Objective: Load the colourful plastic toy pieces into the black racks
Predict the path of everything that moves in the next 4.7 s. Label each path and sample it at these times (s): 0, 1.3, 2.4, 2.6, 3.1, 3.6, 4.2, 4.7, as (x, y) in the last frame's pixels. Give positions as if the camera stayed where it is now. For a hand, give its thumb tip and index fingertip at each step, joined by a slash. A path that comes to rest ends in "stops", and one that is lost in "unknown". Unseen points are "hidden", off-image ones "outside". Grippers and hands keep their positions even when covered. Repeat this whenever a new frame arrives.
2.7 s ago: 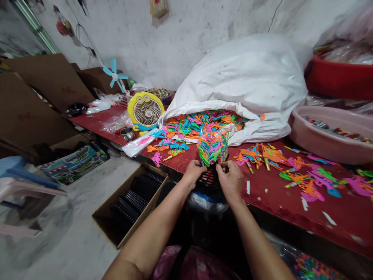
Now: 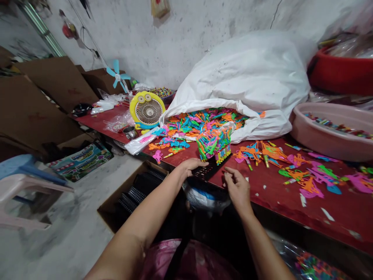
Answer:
black rack loaded with colourful toy pieces: hidden (213, 157) (212, 158) (214, 160) (216, 161) (218, 168) (219, 166) (222, 168)
right hand: (225, 173)/(224, 169) (221, 171)/(219, 170) (223, 170)/(221, 170) (220, 167)/(222, 167) (225, 166)/(226, 168) stops

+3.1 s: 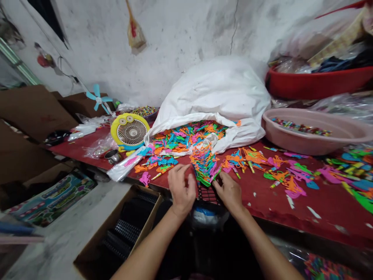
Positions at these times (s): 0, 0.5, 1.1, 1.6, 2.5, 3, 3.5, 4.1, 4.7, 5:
black rack loaded with colourful toy pieces: (205, 174) (208, 182) (208, 180) (211, 181) (211, 177) (206, 176) (206, 175) (205, 175) (205, 171) (205, 170)
green plastic toy piece: hidden hidden hidden hidden (253, 167) (214, 168) (214, 172) stops
left hand: (193, 175)/(192, 165) (217, 169)/(218, 169) (214, 169)/(215, 169) (215, 175)/(215, 169) (218, 183)/(219, 160) (206, 184)/(203, 174) (204, 183)/(201, 176) stops
right hand: (214, 179)/(216, 181) (214, 178)/(216, 182) (214, 178)/(217, 183) (216, 178)/(217, 182) (248, 173)/(249, 164) (209, 177)/(212, 171) (210, 175)/(214, 172) (209, 175)/(213, 168) (208, 174)/(215, 169) (208, 174)/(216, 170)

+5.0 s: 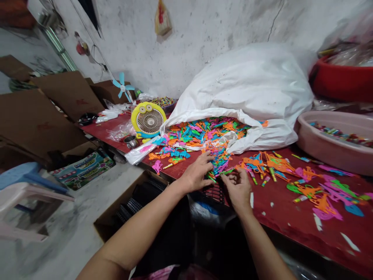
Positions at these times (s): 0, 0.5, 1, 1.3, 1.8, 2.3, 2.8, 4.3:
black rack loaded with colourful toy pieces: (218, 169) (217, 168) (216, 169) (215, 168) (214, 167) (207, 165) (207, 164) (212, 160)
green plastic toy piece: (226, 172) (222, 171) (218, 171) (218, 169) hidden hidden hidden hidden
left hand: (215, 184)/(211, 175) (215, 182)/(212, 175) (215, 180)/(213, 173) (215, 180)/(212, 171) (219, 168)/(214, 168) (208, 166)/(205, 164) (207, 163)/(202, 162) (215, 161)/(220, 149)
right hand: (221, 173)/(230, 170) (218, 172)/(224, 171) (216, 173)/(221, 173) (223, 172)/(222, 170) (222, 174)/(220, 167) (212, 173)/(211, 171) (208, 172)/(209, 173) (223, 148)/(220, 148)

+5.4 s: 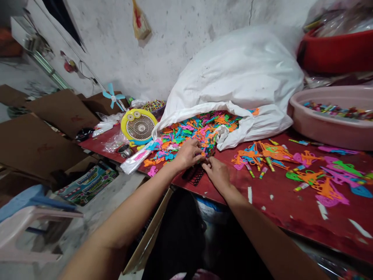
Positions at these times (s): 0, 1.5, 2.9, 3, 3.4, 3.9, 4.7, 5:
black rack loaded with colourful toy pieces: (201, 161) (201, 164) (203, 165) (202, 166) (202, 168) (201, 167) (201, 167) (195, 169)
orange plastic toy piece: hidden hidden (219, 164) (218, 165) (215, 168) (211, 167) stops
left hand: (206, 157)/(202, 157) (195, 183)/(193, 175) (194, 183)/(194, 174) (194, 183)/(194, 174) (193, 183)/(194, 174) (193, 183)/(194, 174) (192, 183)/(194, 175) (193, 177)/(191, 167)

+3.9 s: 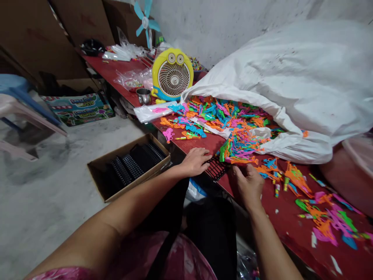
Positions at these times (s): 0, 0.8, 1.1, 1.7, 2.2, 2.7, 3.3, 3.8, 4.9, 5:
black rack loaded with colourful toy pieces: (225, 156) (225, 155) (231, 156) (233, 154) (238, 150) (240, 149) (232, 147) (227, 145) (242, 160) (243, 161)
left hand: (209, 165)/(213, 157) (209, 165)/(212, 158) (227, 162)/(227, 151) (238, 151)/(232, 150) (242, 152)/(238, 146) (229, 161)/(226, 159) (228, 158)/(223, 160) (222, 161)/(223, 160) (241, 188)/(244, 184) (233, 173)/(232, 167)
right hand: (234, 166)/(237, 172) (233, 166)/(237, 174) (233, 165)/(235, 173) (235, 169)/(231, 165) (228, 160)/(228, 163) (265, 156)/(261, 148) (248, 150)/(244, 139) (237, 150)/(234, 144) (269, 178)/(271, 168) (257, 179)/(256, 172)

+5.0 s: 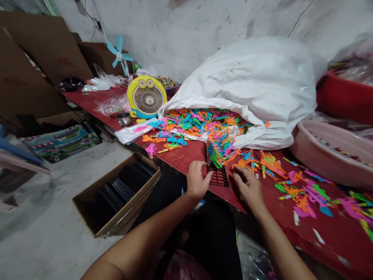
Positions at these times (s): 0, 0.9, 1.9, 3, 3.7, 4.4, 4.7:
orange plastic toy piece: (240, 164) (231, 159) (227, 159) hidden hidden hidden hidden
bunch of orange and green toy pieces: hidden hidden hidden (284, 197) (252, 175) (256, 176) (257, 176)
left hand: (212, 173)/(210, 168) (210, 164)/(207, 164) (209, 164)/(206, 165) (239, 201)/(242, 200) (240, 195)/(239, 196) (215, 154)/(206, 141) (222, 174)/(220, 166)
right hand: (234, 173)/(233, 167) (223, 162)/(222, 161) (225, 165)/(223, 160) (288, 206)/(293, 209) (245, 182)/(247, 187) (240, 176)/(243, 188) unknown

